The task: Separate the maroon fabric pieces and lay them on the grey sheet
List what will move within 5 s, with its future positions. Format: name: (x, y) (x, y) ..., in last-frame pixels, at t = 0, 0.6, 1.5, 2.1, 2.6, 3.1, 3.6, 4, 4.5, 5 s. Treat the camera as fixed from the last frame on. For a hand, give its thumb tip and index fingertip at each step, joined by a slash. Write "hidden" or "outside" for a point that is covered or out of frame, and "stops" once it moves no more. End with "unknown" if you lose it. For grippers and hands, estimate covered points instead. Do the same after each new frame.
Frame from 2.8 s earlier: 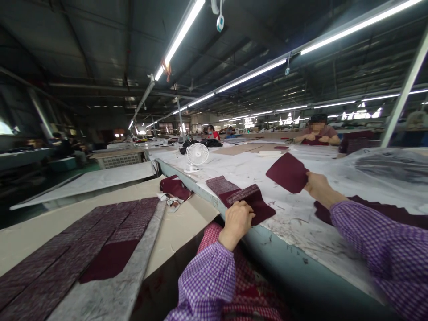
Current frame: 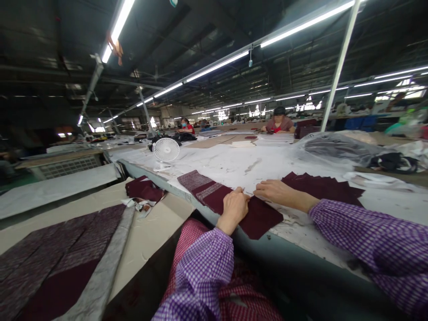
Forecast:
plain maroon fabric piece: (259, 218) (258, 218) (254, 219) (249, 219) (249, 220) (248, 221) (256, 218) (305, 185) (304, 190) (304, 190)
plain maroon fabric piece: hidden hidden hidden hidden hidden hidden hidden (229, 198) (194, 198) (157, 198)
left hand: (248, 199)/(251, 202) (248, 199)/(254, 198) (233, 204)/(236, 204) (230, 204)/(234, 204) (222, 207)/(226, 205) (223, 206)/(225, 206) (230, 217)/(231, 210) (226, 207)/(227, 207) unknown

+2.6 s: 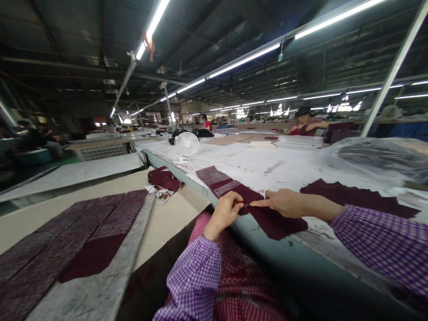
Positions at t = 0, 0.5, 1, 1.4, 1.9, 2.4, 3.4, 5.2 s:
plain maroon fabric piece: (278, 221) (277, 221) (282, 220) (345, 194) (342, 197) stops
plain maroon fabric piece: hidden hidden hidden (258, 196) (218, 191) (181, 187) (284, 219) (280, 220)
left hand: (241, 205)/(245, 204) (242, 204)/(244, 205) (249, 216)/(250, 209) (245, 205)/(246, 206) unknown
right hand: (276, 203)/(252, 205) (271, 203)/(247, 203) (267, 207)/(258, 200) (308, 182)/(302, 180) (281, 177)/(277, 180) (238, 198)/(240, 196) (280, 199)/(272, 190) (283, 203)/(268, 204)

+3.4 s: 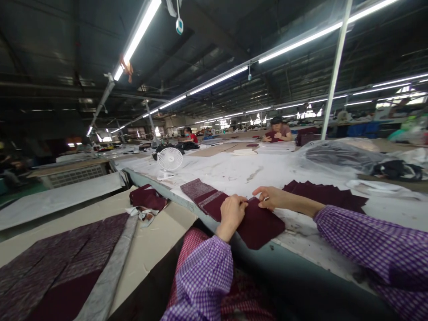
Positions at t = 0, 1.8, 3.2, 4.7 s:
plain maroon fabric piece: (259, 225) (253, 226) (245, 230) (293, 198)
left hand: (246, 204)/(249, 202) (235, 212)/(238, 213) (226, 213)/(230, 215) (228, 209)/(230, 207)
right hand: (260, 204)/(253, 196) (263, 208)/(250, 211) (256, 209)/(234, 214) (272, 179)/(266, 178)

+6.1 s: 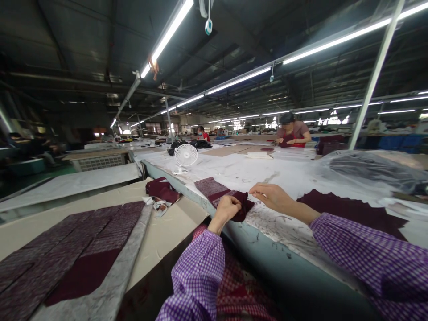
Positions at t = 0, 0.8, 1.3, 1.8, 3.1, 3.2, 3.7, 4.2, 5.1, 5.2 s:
plain maroon fabric piece: (241, 205) (243, 206) (218, 197) (224, 199) (239, 215) (241, 216) (255, 167) (258, 189) (245, 212) (245, 216)
left hand: (238, 208)/(242, 209) (238, 207)/(240, 206) (212, 193)/(213, 194) unknown
right hand: (255, 194)/(249, 196) (263, 202)/(264, 207) (238, 211)/(232, 208) (238, 207)/(236, 204) (230, 208)/(233, 208) (229, 208)/(232, 209) (259, 152)/(260, 155) (252, 176)/(253, 179) (272, 240)/(268, 246) (278, 263)/(270, 264)

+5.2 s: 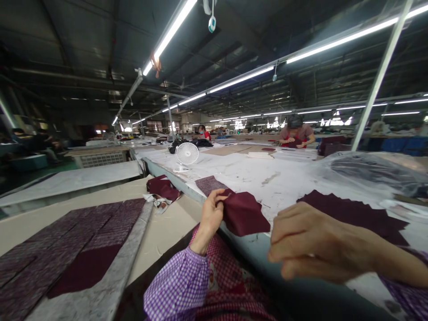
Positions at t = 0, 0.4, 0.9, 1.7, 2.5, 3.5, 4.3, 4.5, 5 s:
plain maroon fabric piece: (245, 214) (263, 254) (273, 231) (263, 235) (265, 233) (269, 231) (270, 232) (271, 228) (288, 232)
left hand: (225, 204)/(226, 191) (254, 224)/(256, 199) (234, 211)/(234, 207) (248, 199)/(248, 202) (261, 207)/(262, 209) (260, 208)/(263, 209) (258, 207)/(263, 210) (256, 204)/(262, 205) (265, 209)/(269, 209)
right hand: (277, 260)/(269, 260) (253, 217)/(248, 210) (266, 205)/(261, 200) (261, 205)/(255, 202) (273, 207)/(271, 210) (272, 207)/(272, 211) (274, 205)/(270, 207) (272, 202)/(268, 201) (281, 212)/(276, 208)

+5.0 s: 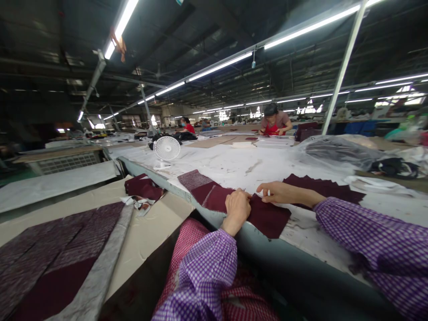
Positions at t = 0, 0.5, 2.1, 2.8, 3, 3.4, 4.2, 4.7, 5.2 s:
plain maroon fabric piece: (269, 217) (268, 216) (264, 222) (259, 221) (264, 215) (265, 218) stops
left hand: (247, 197)/(252, 197) (248, 198)/(252, 198) (244, 202)/(247, 203) (243, 197)/(247, 197) (246, 196)/(250, 196) (247, 201)/(248, 201) (241, 203)/(242, 207) (232, 207)/(235, 210) (233, 208)/(234, 212)

